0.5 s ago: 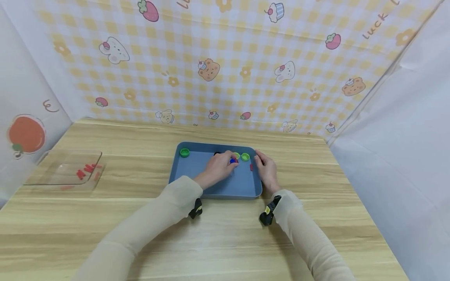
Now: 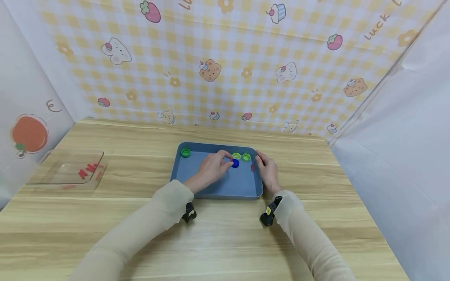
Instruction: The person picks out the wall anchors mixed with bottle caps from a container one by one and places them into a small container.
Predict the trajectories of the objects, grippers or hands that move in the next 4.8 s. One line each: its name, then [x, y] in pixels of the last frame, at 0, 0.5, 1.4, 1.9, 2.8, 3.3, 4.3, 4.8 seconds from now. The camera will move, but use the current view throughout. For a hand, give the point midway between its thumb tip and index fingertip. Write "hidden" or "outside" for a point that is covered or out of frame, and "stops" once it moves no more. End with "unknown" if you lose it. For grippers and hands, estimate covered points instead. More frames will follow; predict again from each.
small red wall anchor: [232, 158] [219, 153] [197, 147] [184, 145] [161, 143] [146, 142] [106, 142] [91, 143]
left hand: [229, 161] [217, 154] [195, 148] [182, 147] [157, 144] [142, 143] [101, 142] [86, 144]

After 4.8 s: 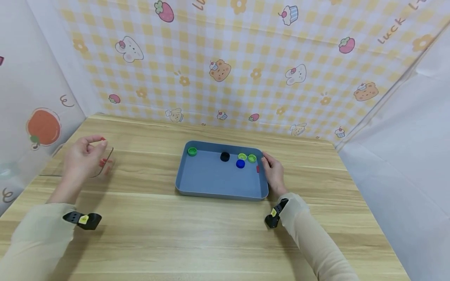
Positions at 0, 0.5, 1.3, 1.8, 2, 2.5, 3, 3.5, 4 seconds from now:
small red wall anchor: [103, 139] [87, 141] hidden hidden hidden hidden hidden hidden hidden
left hand: [97, 140] [81, 143] [70, 149] [100, 142] [125, 140] [179, 145] [217, 150] [239, 156] [249, 160]

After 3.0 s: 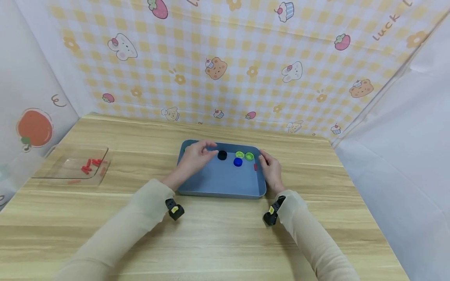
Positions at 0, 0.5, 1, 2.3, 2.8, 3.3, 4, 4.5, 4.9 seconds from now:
left hand: [214, 149] [236, 154] [247, 159] [254, 166] [255, 166] [255, 166] [255, 168] [253, 167] [250, 163]

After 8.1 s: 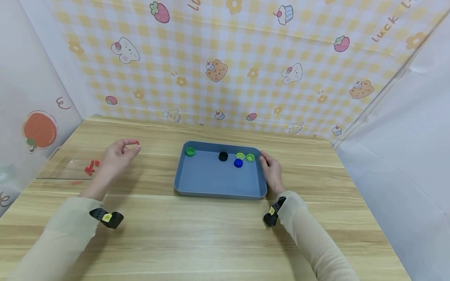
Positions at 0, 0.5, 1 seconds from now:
small red wall anchor: [138, 143] [95, 145] hidden
left hand: [133, 143] [91, 145] unknown

